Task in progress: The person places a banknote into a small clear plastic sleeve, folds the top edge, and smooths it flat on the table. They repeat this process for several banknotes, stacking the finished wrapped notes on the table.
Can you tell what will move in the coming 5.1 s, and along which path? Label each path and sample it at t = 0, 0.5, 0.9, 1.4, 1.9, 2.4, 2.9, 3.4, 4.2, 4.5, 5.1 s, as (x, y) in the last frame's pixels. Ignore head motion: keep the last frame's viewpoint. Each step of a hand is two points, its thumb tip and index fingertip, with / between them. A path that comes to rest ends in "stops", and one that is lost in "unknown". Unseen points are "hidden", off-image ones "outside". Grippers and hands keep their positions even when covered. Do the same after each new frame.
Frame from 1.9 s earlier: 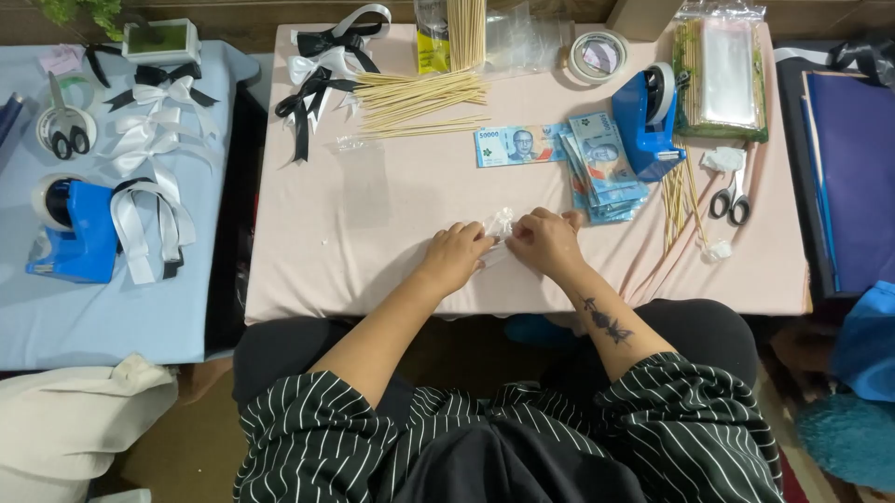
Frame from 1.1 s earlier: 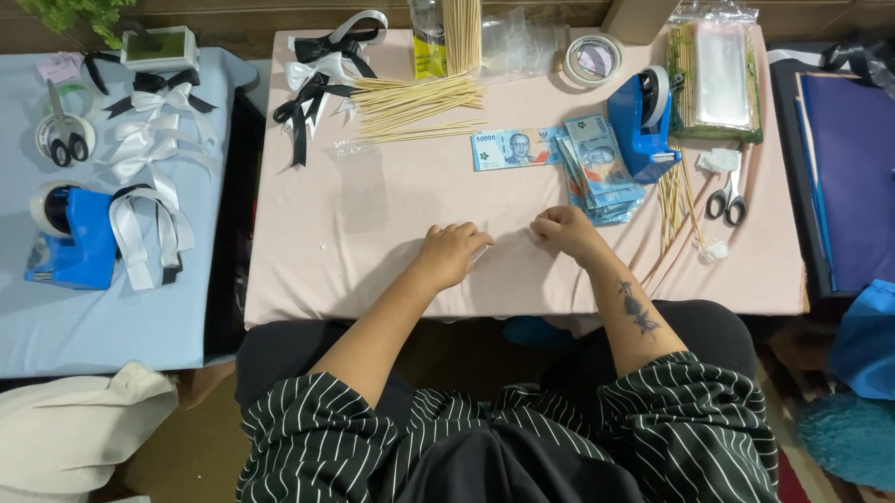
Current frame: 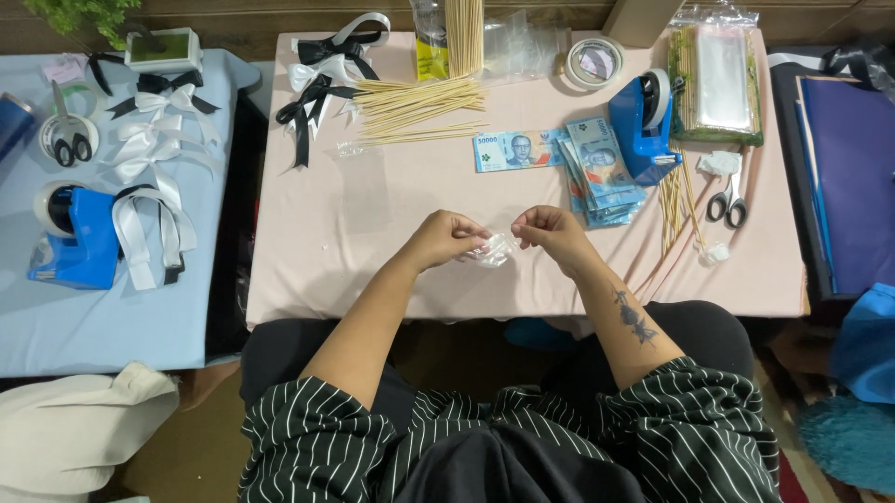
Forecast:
blue 50000 banknote: (519, 149) (518, 150) (507, 196) (518, 231) (516, 234) (531, 198) (536, 199) (533, 208) (531, 218) (541, 193) (535, 199)
small clear plastic sleeve: (492, 249) (465, 215) (464, 217) (471, 216) (472, 216) (471, 216) (467, 221) (465, 223) (468, 230) (470, 224) (472, 223)
left hand: (483, 244)/(489, 232) (459, 216)/(462, 203) (459, 212)/(460, 199) (464, 224)/(467, 209) (468, 218)/(471, 210) (465, 220)/(471, 208) (463, 222)/(466, 211) (461, 223)/(466, 213) (467, 239)/(472, 233) (464, 229)/(469, 216) (468, 229)/(473, 206)
right hand: (511, 232)/(514, 227) (503, 198)/(518, 159) (489, 253)/(497, 215) (545, 229)/(549, 210) (542, 226)/(549, 220) (555, 207)/(553, 200) (560, 205)/(560, 198) (558, 212)/(557, 205) (556, 216)/(553, 205) (564, 199)/(566, 190) (560, 208)/(560, 200)

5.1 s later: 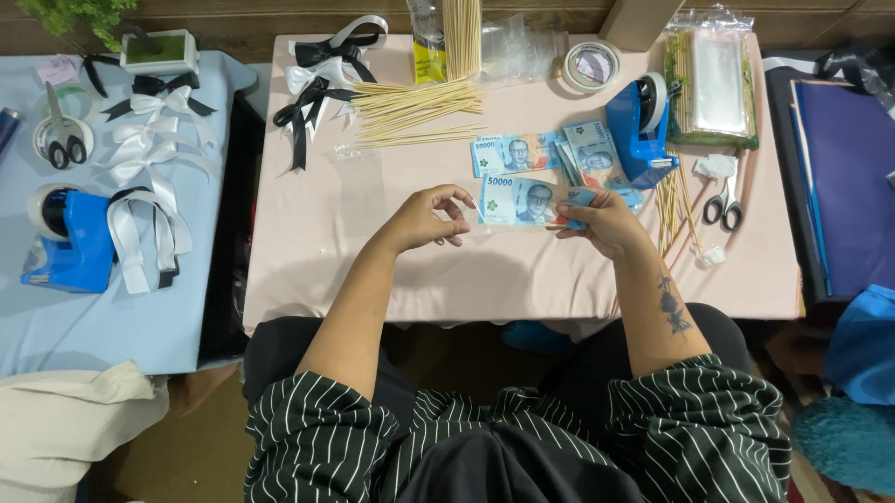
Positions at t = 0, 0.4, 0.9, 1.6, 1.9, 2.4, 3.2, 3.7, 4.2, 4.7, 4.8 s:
blue 50000 banknote: (534, 201) (532, 197) (529, 223) (515, 234) (503, 235) (486, 236) (478, 239) (475, 242) (477, 236) (486, 233) (485, 230)
small clear plastic sleeve: (471, 225) (472, 225) (465, 240) (476, 244) (480, 242) (479, 238) (478, 239) (475, 242) (477, 236) (486, 233) (485, 230)
left hand: (467, 231)/(472, 208) (467, 233)/(471, 213) (465, 234)/(467, 225) (474, 241)/(475, 234) (482, 237)/(482, 230) (483, 235)/(485, 229) (489, 231)/(490, 226) (491, 231)/(491, 227) (495, 226)/(494, 222) (484, 229)/(486, 219) (482, 226)/(484, 216)
right hand: (559, 210)/(559, 202) (555, 209)/(555, 203) (555, 224)/(551, 214) (539, 234)/(533, 220) (527, 233)/(524, 221) (525, 230)/(524, 222) (517, 234)/(521, 226) (516, 237)/(518, 223) (510, 226)/(515, 220) (520, 216)/(525, 214) (516, 218)/(521, 214)

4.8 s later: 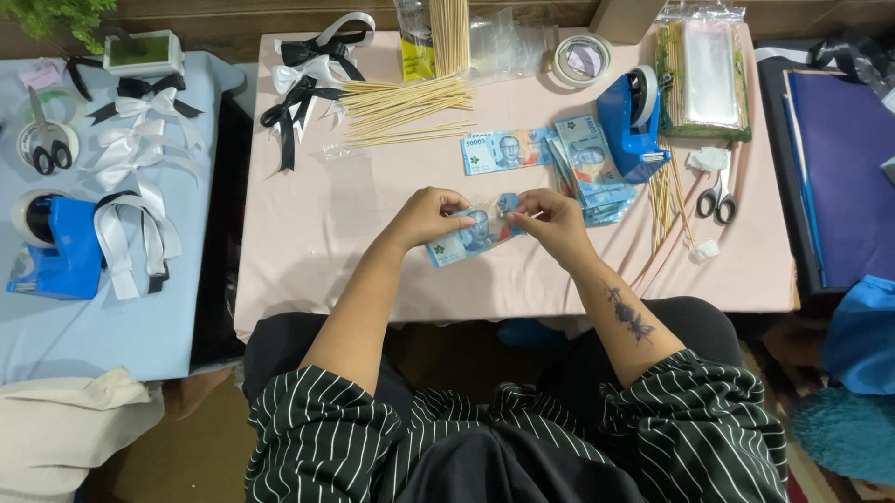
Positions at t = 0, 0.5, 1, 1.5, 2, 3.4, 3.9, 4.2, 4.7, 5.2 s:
blue 50000 banknote: (475, 229) (508, 185) (485, 188) (490, 189) (490, 190) (489, 195) (486, 191) (484, 189) stops
small clear plastic sleeve: (475, 229) (508, 185) (485, 188) (490, 189) (490, 190) (489, 195) (486, 191) (484, 189) stops
left hand: (472, 225)/(475, 215) (503, 215)/(504, 240) (489, 201)/(474, 183) (490, 200)/(478, 188) (503, 214)/(488, 205) (516, 213)/(503, 208) (519, 213)/(508, 211) (515, 214)/(502, 210) (514, 219)/(497, 208) (501, 206)/(487, 202)
right hand: (506, 216)/(512, 212) (539, 185)/(545, 187) (524, 205)/(520, 199) (519, 204)/(526, 193) (517, 206)/(525, 202) (507, 216)/(519, 214) (514, 212)/(529, 214) (512, 215)/(522, 210) (514, 220)/(521, 213) (521, 212)/(533, 213)

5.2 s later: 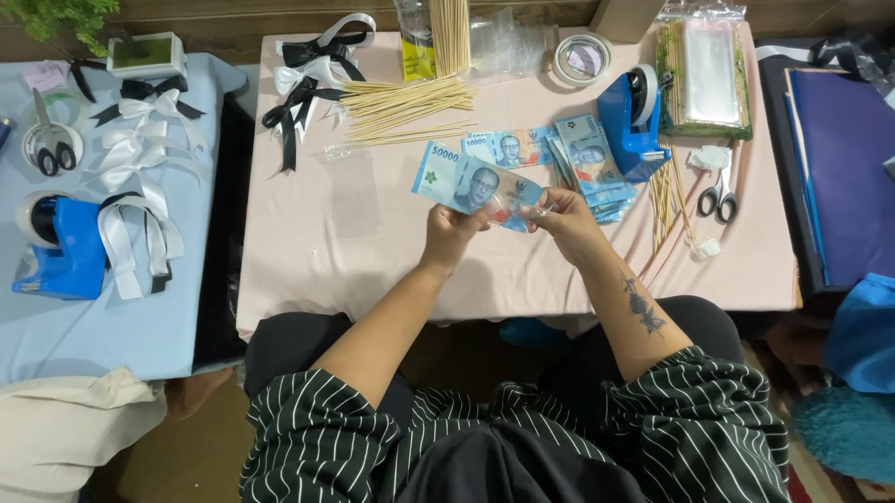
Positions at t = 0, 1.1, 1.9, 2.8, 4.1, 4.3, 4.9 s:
blue 50000 banknote: (478, 186) (470, 197) (478, 233) (477, 232) (456, 236) stops
small clear plastic sleeve: (478, 186) (470, 197) (478, 233) (477, 232) (460, 235) stops
left hand: (499, 206)/(485, 202) (432, 196)/(431, 186) (443, 264)/(447, 259) (452, 263)/(445, 257) (479, 255)/(480, 219) (479, 258)/(481, 221) (480, 254)/(485, 226)
right hand: (519, 213)/(532, 214) (532, 220)/(533, 206) (546, 221)/(525, 222) (487, 244)/(497, 209) (477, 267)/(499, 208) (474, 259)/(503, 201) (515, 217)/(519, 218)

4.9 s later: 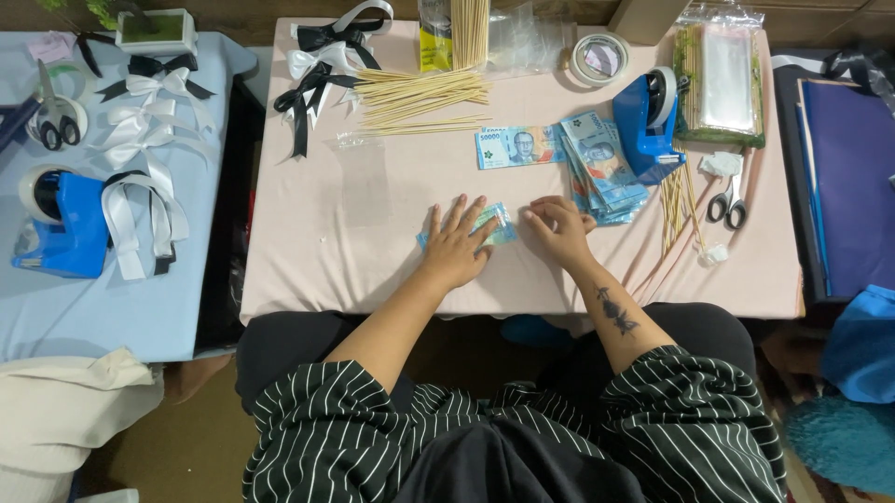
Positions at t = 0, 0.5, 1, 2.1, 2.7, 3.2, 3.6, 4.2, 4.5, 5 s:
blue 50000 banknote: (467, 231) (466, 232) (465, 231) (465, 231) (464, 231) (464, 231) (465, 229) (472, 231) (504, 227) (503, 231)
small clear plastic sleeve: (471, 229) (470, 231) (468, 231) (465, 231) (464, 231) (464, 231) (465, 229) (472, 231) (504, 227) (503, 231)
left hand: (490, 249)/(496, 220) (490, 250)/(495, 220) (490, 250)/(497, 218) (490, 250)/(497, 218) (490, 250)/(500, 213) (489, 251)/(499, 214) (488, 251)/(497, 214) (490, 248)/(501, 207) (508, 254)/(509, 201) (496, 261)/(498, 220)
right hand: (526, 213)/(530, 215) (493, 257)/(511, 203) (501, 239)/(510, 206) (502, 231)/(499, 223) (500, 234)/(497, 226) (500, 238)/(499, 225) (494, 274)/(503, 237) (519, 256)/(514, 219) (530, 221)/(529, 208) (478, 258)/(484, 208)

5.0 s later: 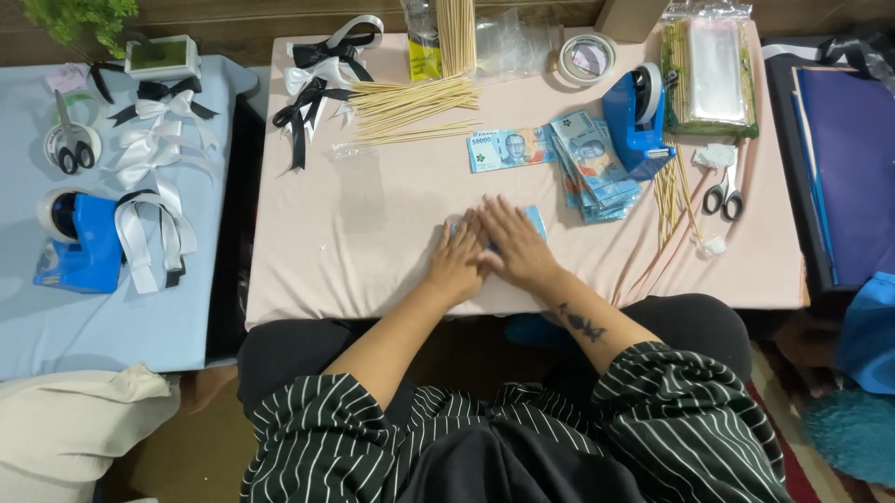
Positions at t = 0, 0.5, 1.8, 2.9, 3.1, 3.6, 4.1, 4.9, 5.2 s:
blue 50000 banknote: (496, 231) (499, 234) (495, 234) (503, 240) (507, 245) (503, 242) (560, 167) (588, 147) (588, 147)
small clear plastic sleeve: (496, 231) (499, 234) (495, 234) (503, 240) (507, 245) (503, 242) (560, 167) (588, 147) (588, 147)
left hand: (490, 261)/(491, 220) (497, 272)/(484, 223) (509, 284)/(475, 221) (507, 282)/(486, 224) (507, 281)/(485, 219) (506, 280)/(484, 223) (506, 280)/(474, 216) (486, 255)/(462, 210) (393, 225)/(394, 201)
right hand: (472, 258)/(477, 210) (487, 247)/(507, 200) (510, 226)/(529, 195) (541, 227)/(546, 211) (553, 236)/(545, 235) (529, 238)/(543, 214) (601, 182)/(603, 176) (551, 217)/(556, 196) (531, 234)/(541, 217)

